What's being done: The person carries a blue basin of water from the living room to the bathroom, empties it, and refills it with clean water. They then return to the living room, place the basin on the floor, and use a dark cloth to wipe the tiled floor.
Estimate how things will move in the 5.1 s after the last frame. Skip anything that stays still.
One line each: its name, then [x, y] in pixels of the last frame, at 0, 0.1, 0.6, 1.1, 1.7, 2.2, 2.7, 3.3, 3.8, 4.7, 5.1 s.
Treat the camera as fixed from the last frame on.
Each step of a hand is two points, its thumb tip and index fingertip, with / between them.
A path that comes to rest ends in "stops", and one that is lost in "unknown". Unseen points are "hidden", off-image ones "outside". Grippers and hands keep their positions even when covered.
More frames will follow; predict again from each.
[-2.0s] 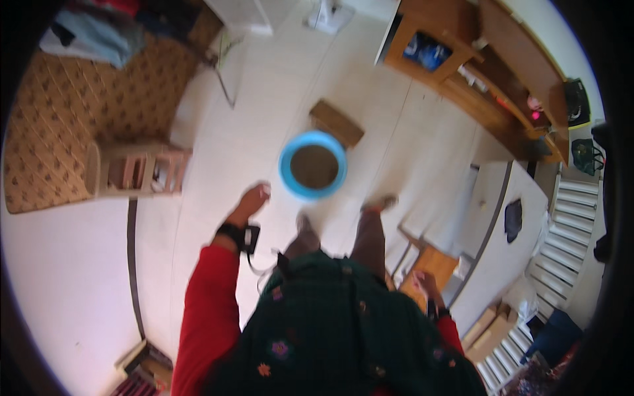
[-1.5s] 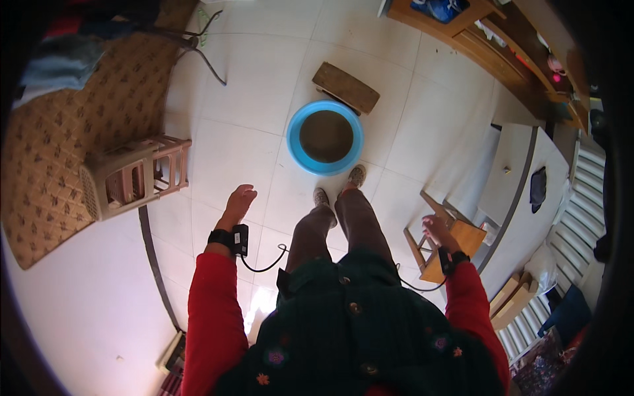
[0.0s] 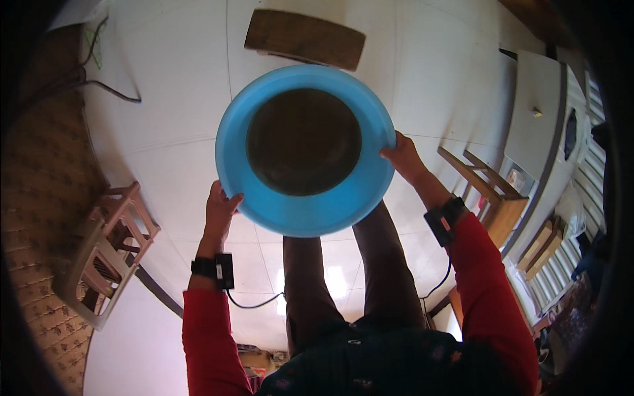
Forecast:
blue plastic basin: [305, 150] [314, 167] [470, 308] [449, 370] [401, 382] [388, 383] [407, 375] [429, 370] [437, 365] [438, 359] [442, 361]
left hand: [242, 195]/[233, 181] [237, 212]/[225, 195] [340, 371]/[350, 310] [456, 388]/[472, 368] [426, 375]/[427, 372] [410, 375]/[412, 370] [427, 369]/[428, 365] [445, 364]/[446, 361] [452, 361]/[452, 358] [454, 354]/[453, 352] [459, 355]/[462, 351]
right hand: [382, 150]/[381, 137] [403, 170]/[401, 151] [503, 309]/[514, 281] [441, 379]/[447, 369] [374, 386]/[375, 383] [357, 393]/[357, 389] [380, 383]/[379, 380] [404, 378]/[403, 376] [415, 372]/[414, 370] [417, 367]/[417, 365] [422, 368]/[421, 366]

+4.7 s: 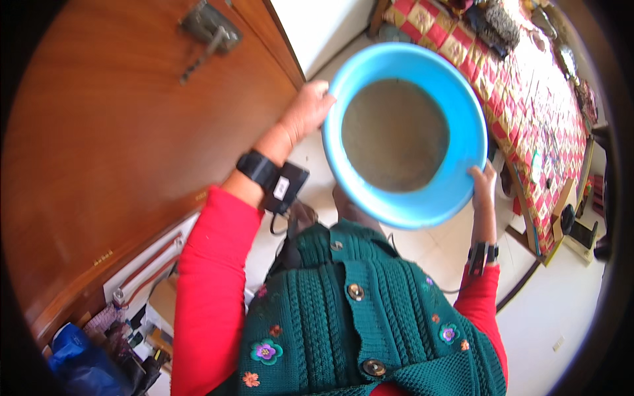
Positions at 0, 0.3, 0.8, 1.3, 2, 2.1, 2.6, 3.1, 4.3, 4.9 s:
blue plastic basin: [404, 136] [398, 128] [379, 109] [368, 112] [426, 142] [434, 150] [453, 167] [433, 137] [212, 162] [147, 116]
brown wooden door with lever handle: [139, 129] [139, 129] [109, 131] [125, 144] [204, 160] [216, 167] [259, 207] [229, 322] stops
left hand: [334, 98]/[335, 106] [310, 85]/[295, 70] [254, 70]/[207, 57] [242, 66]/[218, 58] [325, 158]/[272, 155] [345, 174]/[285, 175] [400, 215]/[374, 211] [387, 193]/[373, 186] [201, 231]/[195, 228] [125, 169]/[123, 167]
right hand: [473, 169]/[471, 161] [469, 161]/[466, 151] [468, 135]/[465, 126] [466, 127]/[463, 121] [495, 105]/[487, 99] [498, 110]/[491, 105] [502, 115]/[494, 110] [473, 83]/[464, 80] [224, 87]/[222, 85] [170, 63]/[176, 58]

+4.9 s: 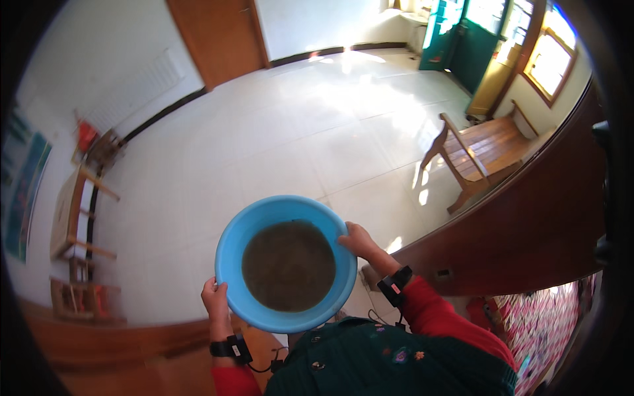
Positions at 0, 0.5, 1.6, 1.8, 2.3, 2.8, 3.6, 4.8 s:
blue plastic basin: [286, 263] [315, 177] [368, 64] [368, 57] [384, 40] [388, 27] [401, 16] [409, 15]
left hand: [223, 283]/[219, 276] [261, 167]/[263, 164] [338, 54]/[339, 56] [341, 47]/[342, 49] [360, 33]/[360, 34] [368, 20]/[369, 21] [386, 10]/[386, 11] [398, 9]/[399, 9]
right hand: [341, 238]/[343, 232] [372, 182]/[374, 181] [402, 67]/[405, 72] [399, 63]/[401, 67] [408, 45]/[411, 49] [407, 32]/[409, 35] [417, 19]/[418, 22] [424, 19]/[425, 21]

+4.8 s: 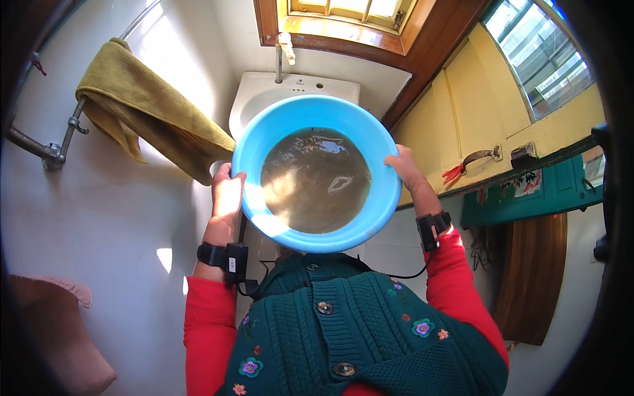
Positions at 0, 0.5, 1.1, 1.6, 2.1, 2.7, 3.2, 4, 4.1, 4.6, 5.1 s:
blue plastic basin: [316, 173] [315, 162] [289, 158] [270, 158] [269, 154] [267, 150] [266, 145] [274, 115] [277, 108] [276, 113] [286, 123]
left hand: [242, 173]/[242, 169] [246, 160]/[238, 141] [218, 161]/[214, 146] [199, 144]/[196, 133] [198, 131]/[197, 122] [194, 125]/[190, 118] [201, 103]/[198, 101] [238, 30]/[235, 39] [246, 21]/[240, 29] [241, 33]/[231, 39] [242, 138]/[236, 137]
right hand: [387, 160]/[383, 154] [381, 154]/[377, 150] [351, 143]/[346, 141] [333, 146]/[325, 141] [331, 147]/[324, 144] [329, 144]/[322, 143] [328, 145]/[322, 147] [317, 143]/[322, 144] [313, 143]/[320, 145] [318, 143]/[321, 143] [334, 106]/[328, 102]

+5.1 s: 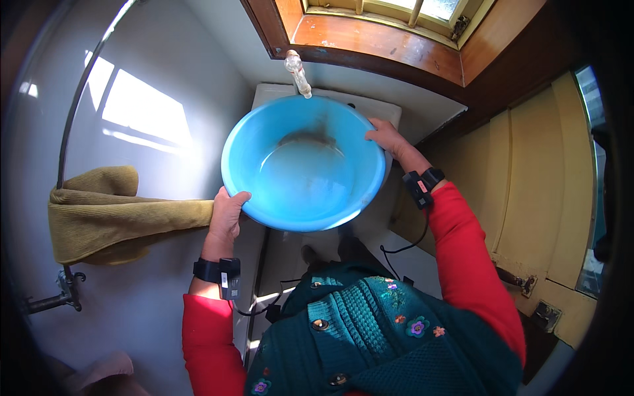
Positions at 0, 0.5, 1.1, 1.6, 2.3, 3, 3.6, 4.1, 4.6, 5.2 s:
blue plastic basin: [303, 163] [309, 159] [305, 159] [305, 158] [318, 160] [306, 153] [320, 160] [307, 174] [306, 142] [314, 160]
left hand: [248, 191]/[245, 182] [266, 196]/[260, 186] [269, 195]/[262, 186] [269, 195]/[261, 186] [268, 198]/[264, 184] [257, 192]/[249, 178] [240, 165]/[239, 158] [224, 142]/[216, 123] [269, 85]/[246, 53] [240, 196]/[233, 186]
right hand: [365, 135]/[360, 126] [297, 65]/[304, 52] [302, 69]/[294, 55] [303, 64]/[287, 53] [387, 140]/[388, 124] [379, 137]/[379, 118] [393, 130]/[386, 125] [385, 150]/[392, 157] [360, 176]/[356, 183] [385, 140]/[378, 121]

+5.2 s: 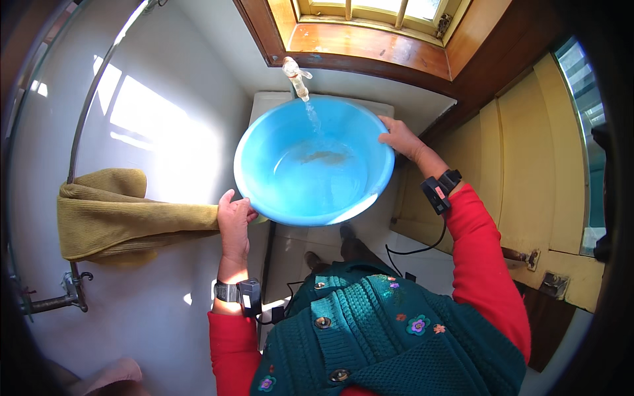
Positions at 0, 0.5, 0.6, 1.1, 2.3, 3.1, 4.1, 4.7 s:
blue plastic basin: [314, 160] [325, 148] [326, 147] [311, 159] [303, 154] [317, 158] stops
left hand: [245, 198]/[238, 190] [280, 204]/[279, 200] [280, 200]/[280, 197] [260, 196]/[253, 196] [250, 75]/[257, 78] [256, 193]/[262, 185] [271, 204]/[262, 189] [270, 198]/[271, 192]
right hand: [381, 137]/[373, 121] [390, 120]/[387, 93] [391, 120]/[388, 93] [375, 135]/[371, 116] [348, 189]/[345, 190] [382, 140]/[378, 129] [378, 137]/[377, 123] [382, 130]/[385, 121]

